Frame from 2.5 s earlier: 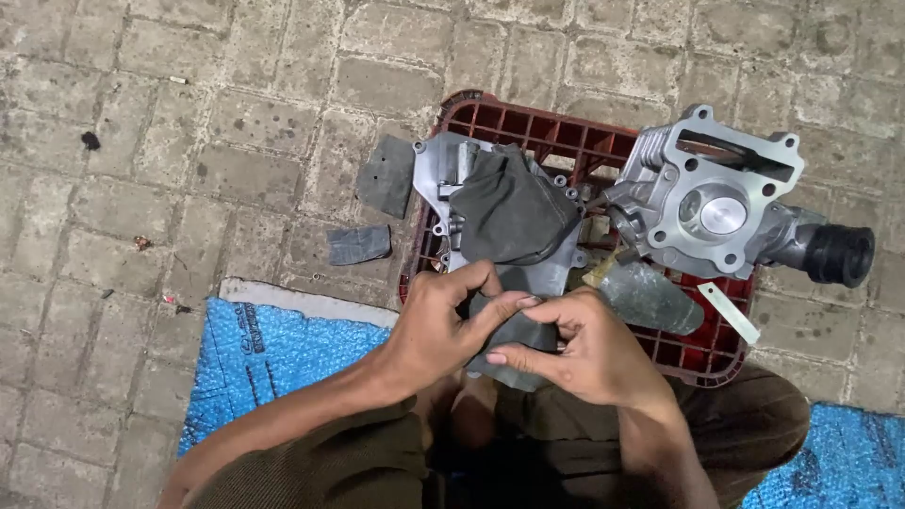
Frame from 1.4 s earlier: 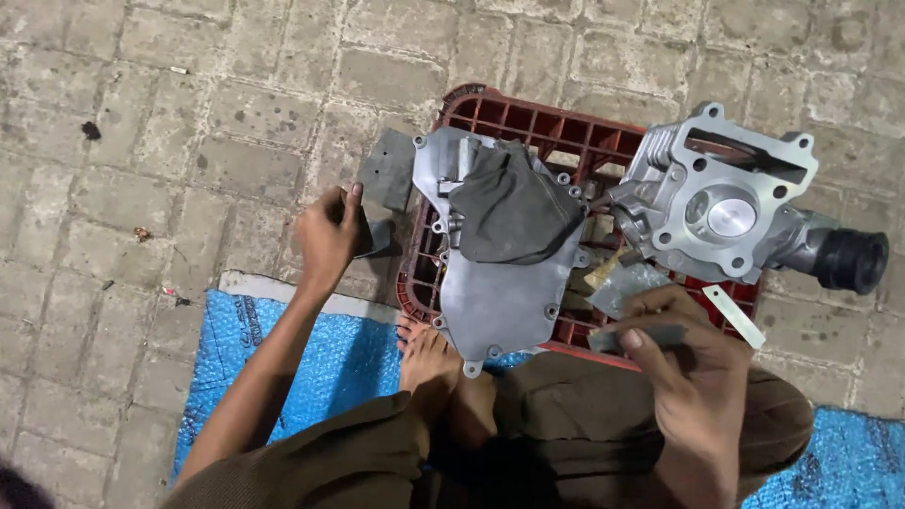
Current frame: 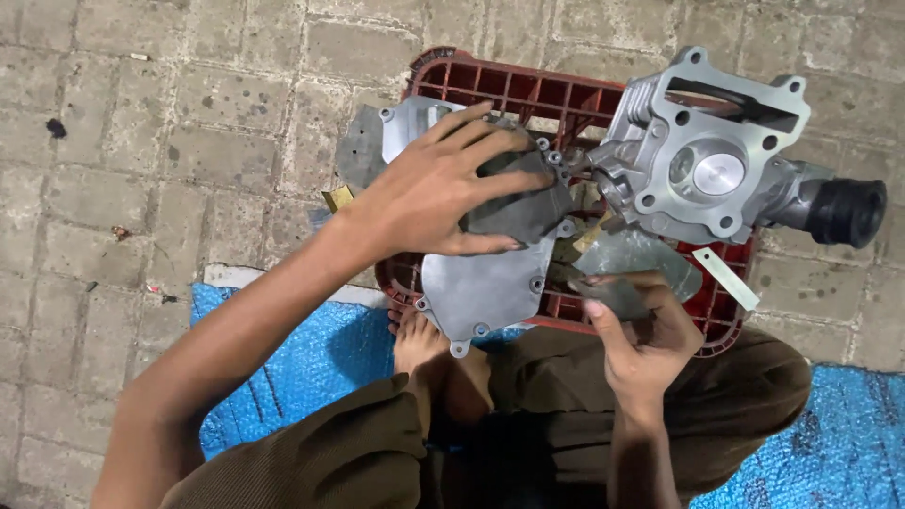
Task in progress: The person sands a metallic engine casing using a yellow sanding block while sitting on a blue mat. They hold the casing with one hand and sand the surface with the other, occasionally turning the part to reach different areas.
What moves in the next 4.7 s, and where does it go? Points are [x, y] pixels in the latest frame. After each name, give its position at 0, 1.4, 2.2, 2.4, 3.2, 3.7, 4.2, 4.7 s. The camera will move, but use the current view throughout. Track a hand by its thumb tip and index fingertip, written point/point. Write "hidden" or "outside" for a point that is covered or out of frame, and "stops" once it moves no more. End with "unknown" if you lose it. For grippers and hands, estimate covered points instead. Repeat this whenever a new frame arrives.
dark grey cloth: [512, 191] [504, 173] stops
yellow sandpaper piece: [617, 296] [559, 282] [510, 334] [519, 319] [535, 307] [550, 286] [566, 263] [556, 272]
left hand: [518, 244]/[540, 175] [522, 206]/[520, 145] [524, 209]/[521, 151] [526, 208]/[521, 150] [525, 204]/[520, 149] stops
right hand: [589, 306]/[612, 310] [561, 311]/[542, 294] [530, 338]/[520, 315] [542, 340]/[532, 304] [534, 332]/[522, 313] [634, 285]/[631, 278] [538, 302]/[535, 282] [535, 311]/[531, 290]

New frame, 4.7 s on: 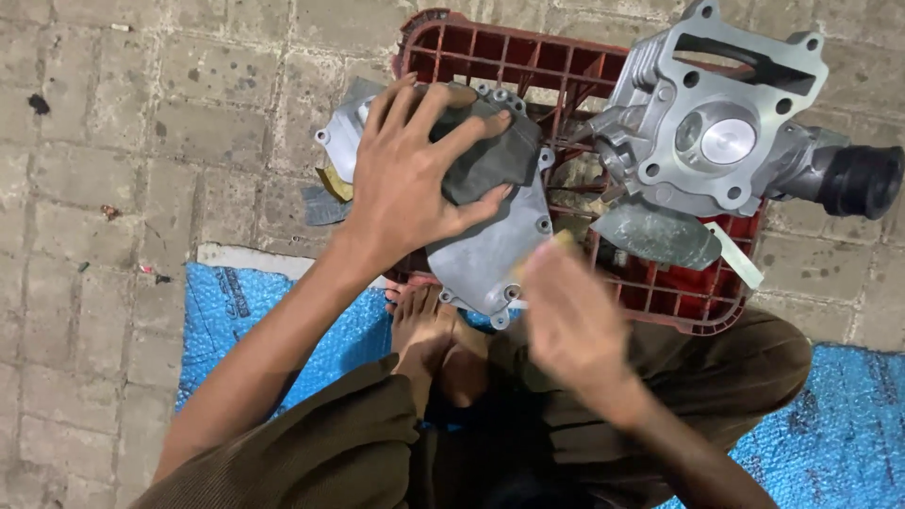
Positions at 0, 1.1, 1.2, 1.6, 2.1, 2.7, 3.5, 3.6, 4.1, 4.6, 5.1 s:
silver engine casing cover: [461, 218] [462, 216] [462, 218] [466, 222] [474, 235] [481, 235] [474, 230] stops
dark grey cloth: [486, 148] [486, 151] [487, 153] [490, 153] [501, 179] [517, 185] [507, 180] [506, 179] [505, 171] stops
yellow sandpaper piece: [543, 257] [490, 295] [544, 246] [491, 288] [563, 258] [573, 269] [557, 244] [551, 246] [522, 257] [552, 235] [515, 261]
left hand: [505, 182]/[498, 123] [506, 183]/[496, 126] [509, 184]/[498, 127] [515, 183]/[502, 123] [516, 223]/[511, 138] [499, 230]/[550, 175] [509, 223]/[545, 166] [509, 226]/[544, 166] [511, 215]/[544, 159] [511, 217]/[545, 161] [509, 224]/[543, 171]
right hand: [521, 298]/[515, 276] [501, 305]/[492, 288] [523, 277]/[517, 259] [500, 301]/[489, 281] [559, 280]/[556, 263] [545, 306]/[538, 283] [531, 288]/[512, 273] [502, 311]/[485, 292] [513, 288]/[506, 269] [536, 280]/[519, 253] [516, 293]/[502, 271]

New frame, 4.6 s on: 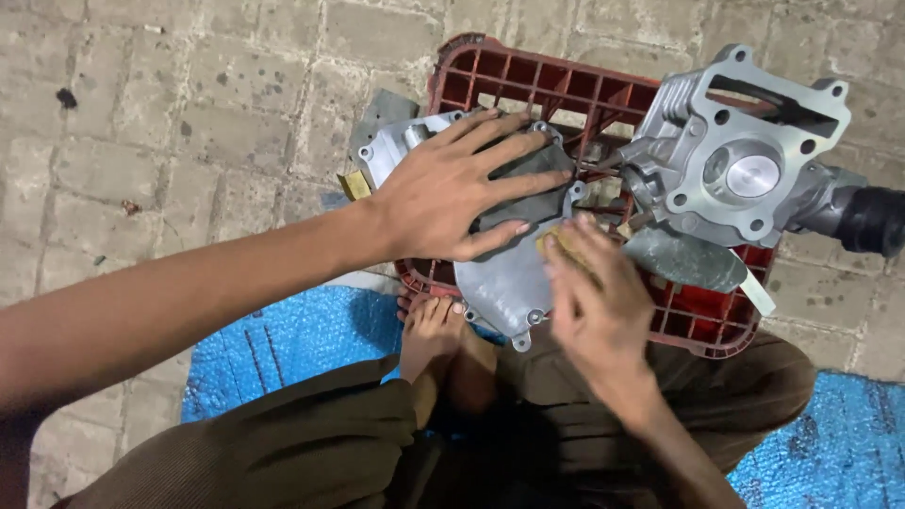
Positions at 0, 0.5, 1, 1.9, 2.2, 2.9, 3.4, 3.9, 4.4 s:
silver engine casing cover: [488, 232] [485, 234] [476, 245] [478, 245] [477, 248] [474, 241] stops
dark grey cloth: [523, 177] [520, 180] [526, 214] [530, 228] [530, 231] [530, 205] stops
yellow sandpaper piece: [563, 243] [526, 266] [615, 318] [495, 313] [503, 316] [525, 306] [525, 309] [526, 306] [548, 286]
left hand: [525, 224]/[559, 172] [522, 230]/[557, 181] [502, 264]/[565, 223] [511, 232]/[554, 209] [515, 233]/[554, 211] [511, 240]/[551, 225] [508, 240]/[550, 230] stops
right hand: [545, 287]/[530, 258] [526, 298]/[513, 275] [610, 329]/[615, 310] [516, 331]/[501, 309] [505, 358]/[487, 334] [530, 327]/[518, 310] [536, 334]/[515, 319] [529, 337]/[518, 319] [538, 312]/[530, 297]

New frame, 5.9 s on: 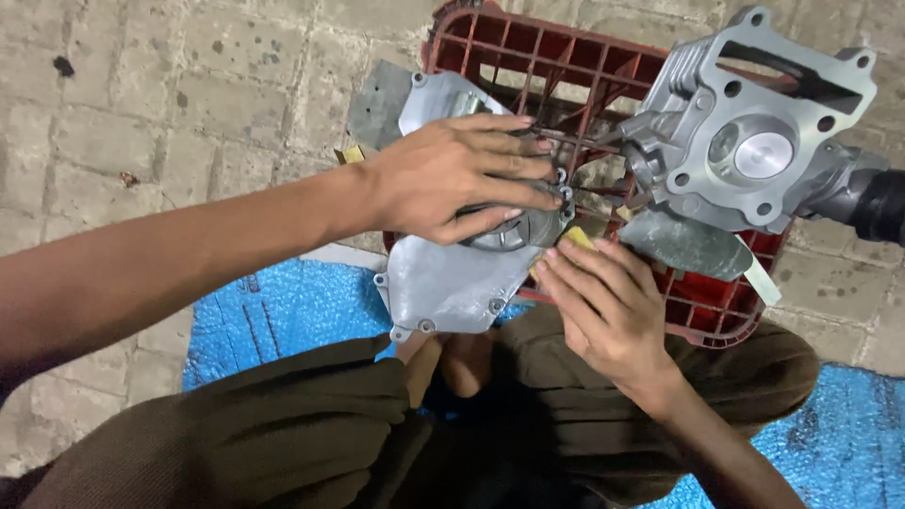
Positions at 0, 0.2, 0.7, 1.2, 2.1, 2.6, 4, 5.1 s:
dark grey cloth: [532, 177] [531, 179] [525, 145] [505, 148] [506, 150] [506, 147] [514, 153] [517, 137]
yellow sandpaper piece: [566, 247] [559, 258] [550, 271] [571, 224] [572, 230] [549, 250] [511, 285] [671, 269]
left hand: [506, 214]/[550, 206] [505, 212]/[550, 205] [502, 198]/[538, 188] [480, 190]/[504, 184] [490, 184]/[493, 194] [488, 182]/[493, 193] [501, 175]/[518, 182] [498, 188]/[516, 175]
right hand: [543, 279]/[526, 272] [541, 303]/[522, 287] [544, 308]/[533, 297] [546, 264]/[527, 242] [556, 291]/[530, 270] [538, 299]/[514, 281] [497, 295]/[479, 296] [668, 281]/[665, 274]

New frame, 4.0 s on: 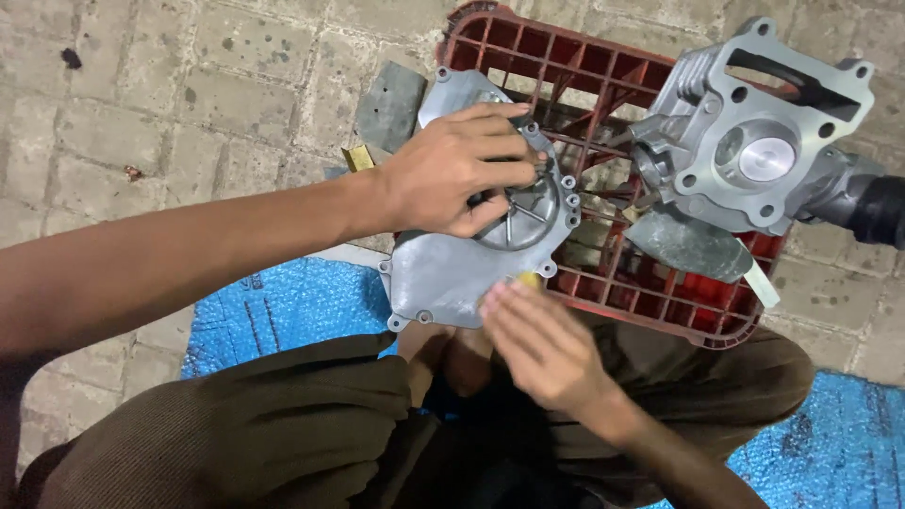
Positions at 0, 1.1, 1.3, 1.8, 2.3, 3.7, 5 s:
silver engine casing cover: [475, 209] [482, 208] [502, 226] stops
yellow sandpaper piece: [519, 287] [675, 274] [582, 270] [512, 282] [533, 262] [490, 294] [493, 301]
left hand: [510, 179]/[527, 187] [506, 193]/[525, 180] [517, 193]/[532, 169] [521, 194]/[546, 157] [513, 180]/[536, 144] [514, 171]/[544, 139] [518, 166]/[545, 135]
right hand: [505, 297]/[487, 297] [671, 286]/[669, 278] [579, 280]/[583, 275] [505, 301]/[503, 292] [521, 289]/[514, 275] [497, 316]/[489, 292] [476, 336]/[468, 311]

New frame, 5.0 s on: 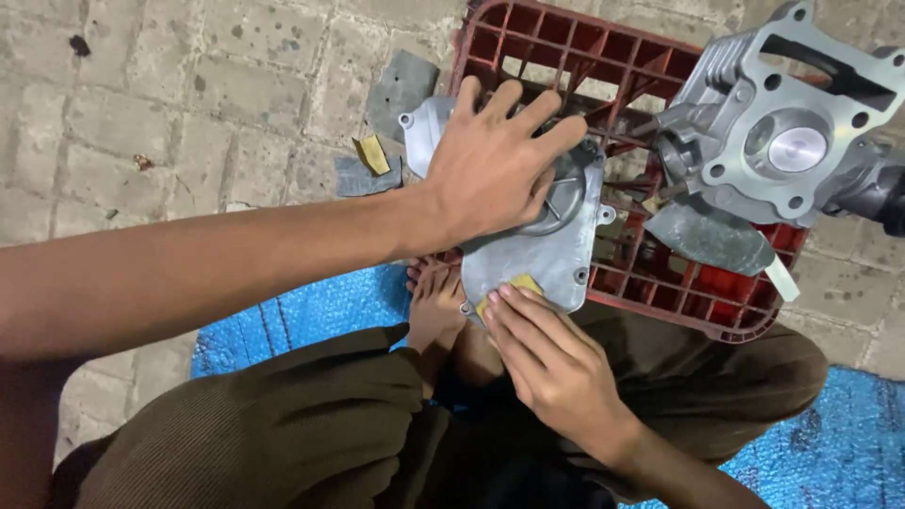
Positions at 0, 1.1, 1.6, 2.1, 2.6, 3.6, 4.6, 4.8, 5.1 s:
silver engine casing cover: [518, 219] [525, 222] [521, 220] [521, 220] [522, 214] [527, 180] stops
yellow sandpaper piece: [509, 293] [493, 255] [500, 268] [512, 294] [526, 246] [599, 190] [542, 228] [560, 215] [551, 229]
left hand: [535, 158]/[565, 127] [540, 160]/[572, 132] [538, 162]/[569, 130] [539, 161]/[570, 124] [533, 148]/[567, 119] [485, 146]/[490, 108] [483, 151]/[482, 137] stops
right hand: [492, 328]/[484, 303] [478, 299]/[467, 266] [481, 310]/[477, 279] [459, 389]/[483, 297] [466, 342]/[499, 263] [537, 285]/[564, 213] [526, 271]/[517, 242] [541, 254]/[528, 229] [541, 272]/[527, 251]

